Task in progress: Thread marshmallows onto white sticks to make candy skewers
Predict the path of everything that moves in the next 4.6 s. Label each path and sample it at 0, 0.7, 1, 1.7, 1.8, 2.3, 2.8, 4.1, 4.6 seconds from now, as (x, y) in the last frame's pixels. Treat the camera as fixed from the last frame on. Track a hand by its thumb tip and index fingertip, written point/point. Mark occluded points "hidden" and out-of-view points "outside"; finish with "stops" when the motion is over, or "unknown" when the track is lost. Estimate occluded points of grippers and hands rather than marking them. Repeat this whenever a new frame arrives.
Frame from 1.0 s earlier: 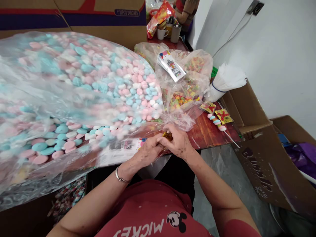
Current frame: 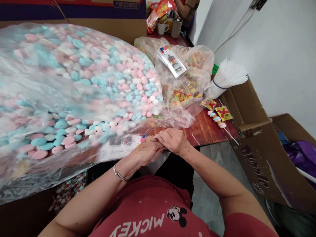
clear printed candy wrapper: (126, 140) (126, 140) (126, 140) (126, 140) (126, 140) (126, 140) (130, 142) (132, 141) (137, 156)
right hand: (156, 136)/(159, 139) (168, 121)/(167, 123) (171, 118)/(169, 122) (181, 126)/(178, 126) (180, 125)/(176, 126) (154, 137)/(150, 138) (141, 136)/(141, 138) (141, 142)/(140, 140) (143, 152)/(142, 156)

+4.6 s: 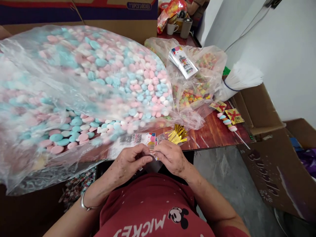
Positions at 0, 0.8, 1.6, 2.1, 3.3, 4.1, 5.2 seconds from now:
clear printed candy wrapper: (151, 157) (154, 157) (150, 159) (134, 162) (133, 165) (133, 164) (124, 148)
marshmallow candy skewer: (228, 122) (228, 122) (233, 120) (174, 137) (171, 145) (165, 149) (149, 151)
left hand: (151, 157)/(148, 162) (154, 154)/(155, 157) (152, 152)/(153, 154) (144, 151)/(146, 154) (145, 155)/(144, 158) (146, 156)/(146, 158) (153, 191)/(166, 174)
right hand: (155, 153)/(153, 157) (162, 152)/(163, 154) (244, 134)/(239, 134) (197, 136)/(191, 135) (192, 139)/(189, 139) (186, 145)/(183, 148) (171, 156)/(171, 163)

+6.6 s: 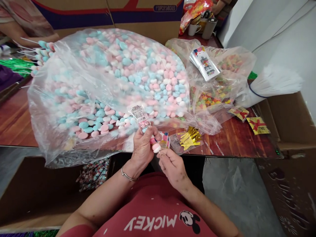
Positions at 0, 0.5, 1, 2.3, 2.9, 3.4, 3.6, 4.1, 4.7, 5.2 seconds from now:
clear printed candy wrapper: (143, 123) (141, 129) (144, 132) hidden (144, 164) (148, 162) (148, 164) (150, 162) (153, 157) (142, 174)
marshmallow candy skewer: (150, 136) (145, 134) (146, 136) hidden (145, 162) (149, 161) (149, 163) (151, 161) (155, 154) (145, 172)
left hand: (155, 126)/(154, 127) (141, 116)/(143, 114) (154, 124)/(151, 125) (156, 151)/(152, 144) (162, 151)/(158, 158) (162, 145)/(162, 154) (163, 146)/(164, 155) (164, 143)/(164, 154) (164, 141)/(164, 145) (167, 161)/(158, 170)
right hand: (161, 153)/(157, 158) (160, 152)/(159, 159) (158, 152)/(158, 161) (163, 153)/(166, 159) (169, 137)/(161, 130) (171, 138)/(168, 124) (170, 133)/(166, 124) (169, 134)/(168, 134) (165, 141)/(165, 150) (166, 161)/(156, 157)

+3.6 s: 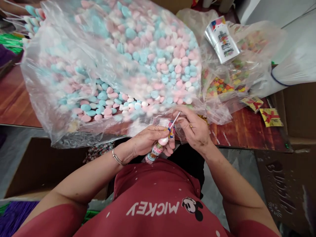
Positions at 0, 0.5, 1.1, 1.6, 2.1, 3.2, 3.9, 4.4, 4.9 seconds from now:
clear printed candy wrapper: (156, 151) (158, 149) (160, 144) (150, 160) hidden (165, 153) (164, 153) (167, 154) (177, 152)
marshmallow candy skewer: (157, 149) (159, 148) (162, 141) (152, 159) hidden (166, 151) (165, 151) (168, 151) (179, 149)
left hand: (172, 133)/(172, 142) (173, 130)/(172, 142) (173, 128)/(172, 133) (175, 148)/(165, 157) (170, 154)/(171, 159) (176, 140)/(170, 144) (175, 140)/(170, 144) (178, 141)/(172, 144) (186, 138)/(183, 142)
right hand: (180, 120)/(176, 111) (179, 122)/(177, 122) (173, 129)/(173, 138) (174, 148)/(163, 144) (176, 150)/(179, 159) (220, 122)/(217, 125) (216, 125)/(210, 122) (209, 120)/(205, 122) (198, 125)/(200, 128)

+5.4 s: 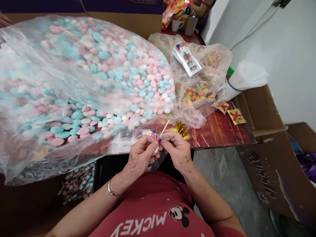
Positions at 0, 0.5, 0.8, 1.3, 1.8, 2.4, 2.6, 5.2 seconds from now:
clear printed candy wrapper: (152, 159) (145, 166) (142, 169) (139, 175) (159, 131) (143, 128) (125, 132) hidden
marshmallow candy skewer: (154, 156) (147, 164) (145, 167) (142, 175) (162, 130) (141, 131) (125, 133) hidden
left hand: (159, 143)/(156, 145) (164, 148)/(159, 150) (165, 157)/(164, 157) (161, 179)/(163, 179) (166, 144)/(168, 143) (135, 141)/(144, 137) (133, 147)/(133, 140) unknown
right hand: (162, 142)/(162, 140) (158, 153)/(159, 152) (160, 159)/(162, 161) (160, 173)/(158, 173) (171, 128)/(166, 133) (138, 151)/(136, 156) (127, 154)/(126, 162) (241, 89)/(249, 88)

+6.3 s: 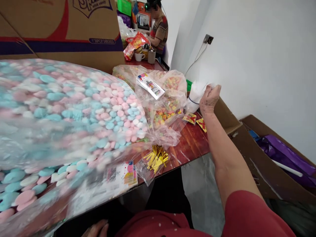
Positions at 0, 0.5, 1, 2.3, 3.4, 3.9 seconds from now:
handful of white sticks: (209, 89) (162, 181) (121, 191) (129, 184) (128, 187) (129, 187)
right hand: (211, 84)/(209, 89) (160, 202)/(162, 198) (130, 236)/(125, 222) (135, 175)/(137, 177) (140, 171)/(139, 168) (149, 159)/(149, 162)

